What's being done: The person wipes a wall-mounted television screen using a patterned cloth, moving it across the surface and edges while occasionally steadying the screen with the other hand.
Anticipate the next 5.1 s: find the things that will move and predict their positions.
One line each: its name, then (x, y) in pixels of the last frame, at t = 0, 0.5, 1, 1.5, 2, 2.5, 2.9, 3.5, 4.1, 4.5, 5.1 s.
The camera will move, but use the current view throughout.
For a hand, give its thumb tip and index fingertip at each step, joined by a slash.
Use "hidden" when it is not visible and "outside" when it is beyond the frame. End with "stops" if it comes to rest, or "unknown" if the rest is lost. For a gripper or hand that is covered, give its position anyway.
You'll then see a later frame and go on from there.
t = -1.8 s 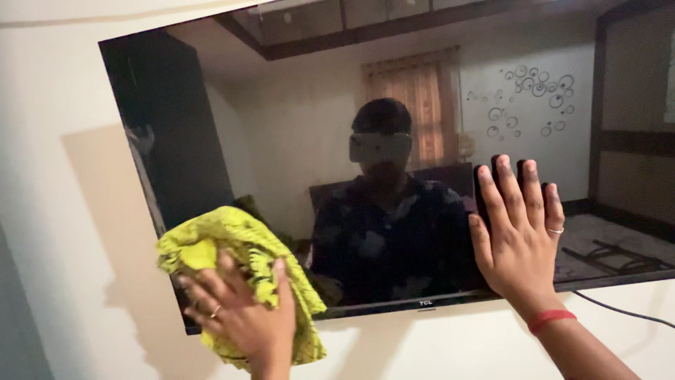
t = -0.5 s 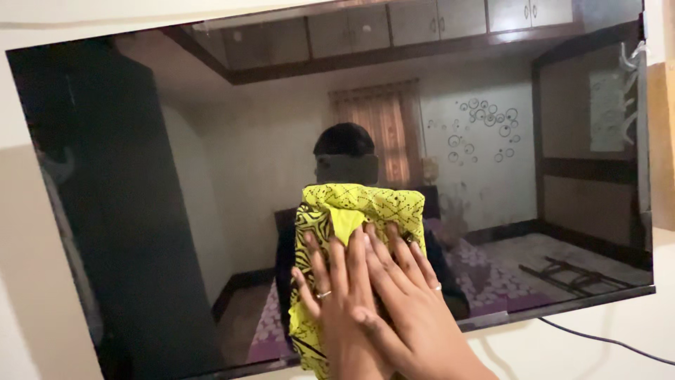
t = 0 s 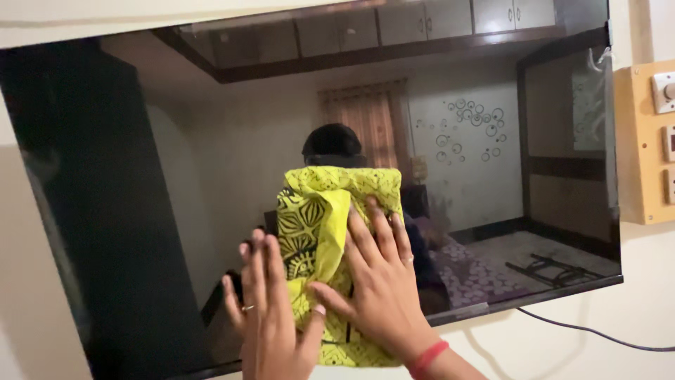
yellow-green patterned cloth: (340, 259) (343, 135) (491, 156) (376, 253) (412, 252) (526, 227) (373, 286) (513, 269) (382, 265) (407, 168) (520, 207)
left hand: (321, 298)/(268, 241) (318, 278)/(263, 244) (322, 268)/(270, 233) (316, 273)/(274, 234) (313, 282)/(268, 243) (314, 279)/(271, 242) (309, 274)/(268, 239) (312, 274)/(267, 240) (308, 276)/(264, 241) (304, 279)/(263, 243) (312, 278)/(269, 241)
right hand: (311, 281)/(349, 214) (319, 149)/(340, 103) (460, 167)/(478, 138) (337, 286)/(371, 230) (419, 285)/(403, 240) (497, 243)/(514, 211) (340, 336)/(360, 269) (485, 306)/(498, 251) (343, 295)/(364, 247) (358, 160)/(370, 121) (475, 205)/(513, 185)

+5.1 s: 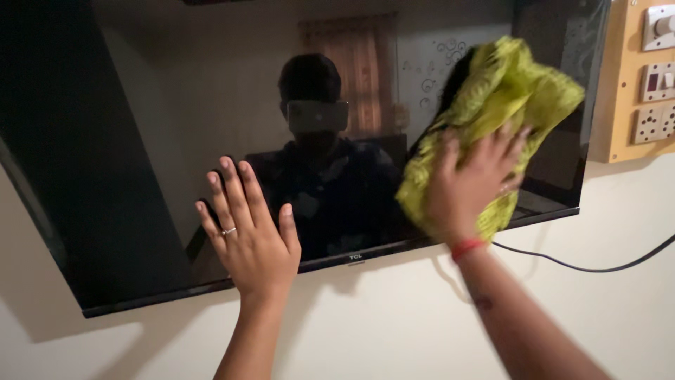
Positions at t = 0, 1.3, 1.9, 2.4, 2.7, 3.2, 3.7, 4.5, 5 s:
yellow-green patterned cloth: (487, 137) (504, 37) (334, 45) (228, 68) (366, 41) (490, 177) (336, 248) (493, 245) (391, 268)
left hand: (286, 203)/(242, 165) (278, 211)/(234, 173) (280, 210)/(236, 176) (279, 213)/(237, 184) (279, 214)/(235, 179) (280, 216)/(234, 181) (284, 220)/(235, 179) stops
right hand: (446, 135)/(484, 117) (463, 9)/outside (272, 42)/outside (186, 103)/(184, 45) (315, 54)/(327, 27) (455, 177)/(473, 155) (300, 276)/(314, 235) (453, 276)/(480, 227) (368, 284)/(366, 258)

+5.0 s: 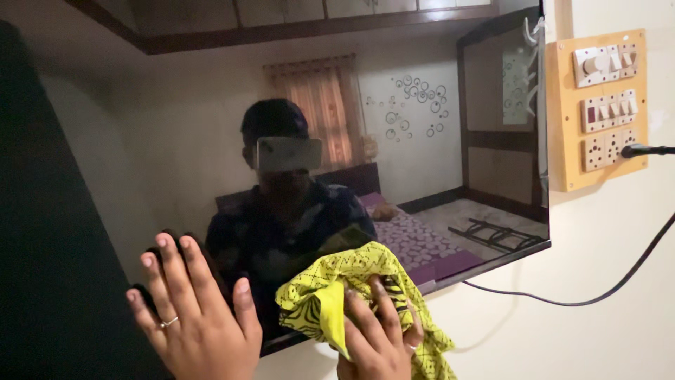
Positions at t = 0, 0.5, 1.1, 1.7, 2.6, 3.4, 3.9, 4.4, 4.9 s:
yellow-green patterned cloth: (365, 315) (493, 289) (354, 329) (303, 183) (253, 58) (350, 45) (87, 151) (330, 98) (244, 153)
left hand: (240, 278)/(182, 241) (242, 275)/(184, 237) (237, 273)/(180, 236) (237, 274)/(180, 238) (225, 277)/(168, 242) (224, 273)/(165, 239) (225, 274)/(171, 246) (220, 277)/(159, 243) (223, 279)/(165, 249)
right hand: (342, 336)/(337, 307) (462, 310)/(470, 264) (348, 361)/(336, 318) (286, 217)/(271, 153) (220, 76)/(212, 2) (319, 42)/(321, 32) (58, 191)/(7, 130) (303, 111)/(302, 69) (212, 185)/(206, 120)

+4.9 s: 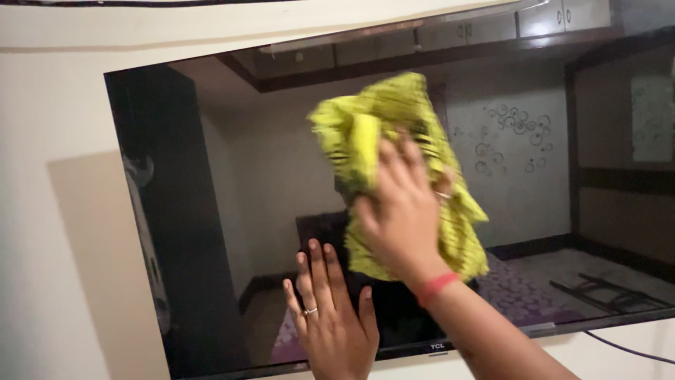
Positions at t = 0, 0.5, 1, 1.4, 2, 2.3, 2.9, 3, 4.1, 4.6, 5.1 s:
yellow-green patterned cloth: (397, 177) (227, 235) (204, 273) (190, 95) (199, 309) (175, 240) (168, 204) (177, 245) (219, 54) (407, 61) (423, 50)
left hand: (366, 286)/(324, 252) (356, 299)/(327, 280) (353, 296)/(322, 262) (347, 286)/(301, 246) (345, 292)/(311, 252) (350, 294)/(312, 258) (352, 292)/(314, 256) (352, 292)/(315, 256) (350, 285)/(308, 247) (351, 294)/(307, 250) (358, 276)/(316, 235)
right hand: (366, 202)/(371, 149) (216, 286)/(198, 262) (192, 326)/(185, 317) (148, 126)/(140, 97) (191, 369)/(164, 361) (141, 298)/(121, 277) (146, 258)/(140, 247) (159, 299)/(142, 290) (173, 67)/(176, 45) (354, 25)/(372, 40) unknown

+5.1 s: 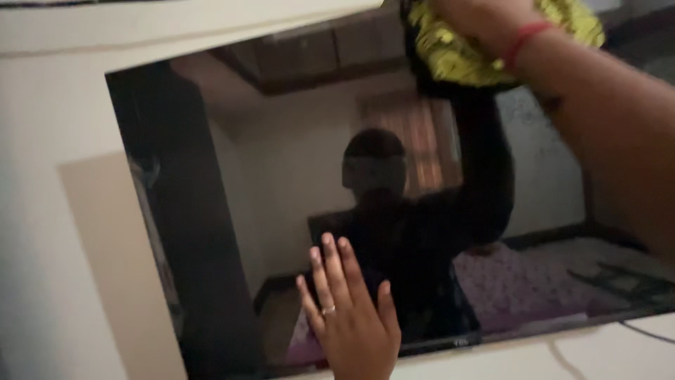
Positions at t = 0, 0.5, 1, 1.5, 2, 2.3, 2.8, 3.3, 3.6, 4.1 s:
yellow-green patterned cloth: (428, 62) (445, 49) (552, 23) (450, 44) (546, 19) outside (457, 41) (569, 5) outside (409, 44)
left hand: (384, 276)/(341, 240) (377, 75)/(352, 31) (379, 43)/(359, 25) (379, 40)/(359, 22) (384, 40)/(363, 24) (387, 41)/(364, 25) (356, 34)/(330, 28) (306, 62)/(263, 48) (286, 71)/(227, 51) (275, 80)/(174, 47)

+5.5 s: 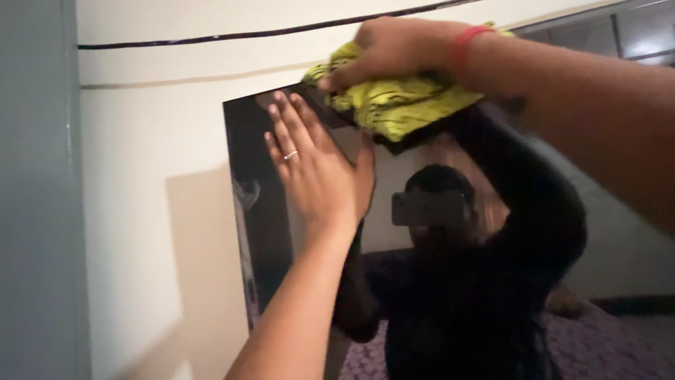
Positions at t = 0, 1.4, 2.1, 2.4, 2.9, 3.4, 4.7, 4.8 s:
yellow-green patterned cloth: (401, 87) (522, 154) outside outside (585, 338) outside (505, 107) (455, 137)
left hand: (366, 131)/(287, 97) (371, 170)/(314, 143) (381, 198)/(326, 166) (380, 196)/(326, 166) stops
right hand: (326, 87)/(367, 79) (469, 192)/(482, 137) outside (622, 166)/outside outside/(541, 316) (627, 202)/outside (444, 137)/(470, 83) (408, 174)/(423, 120)

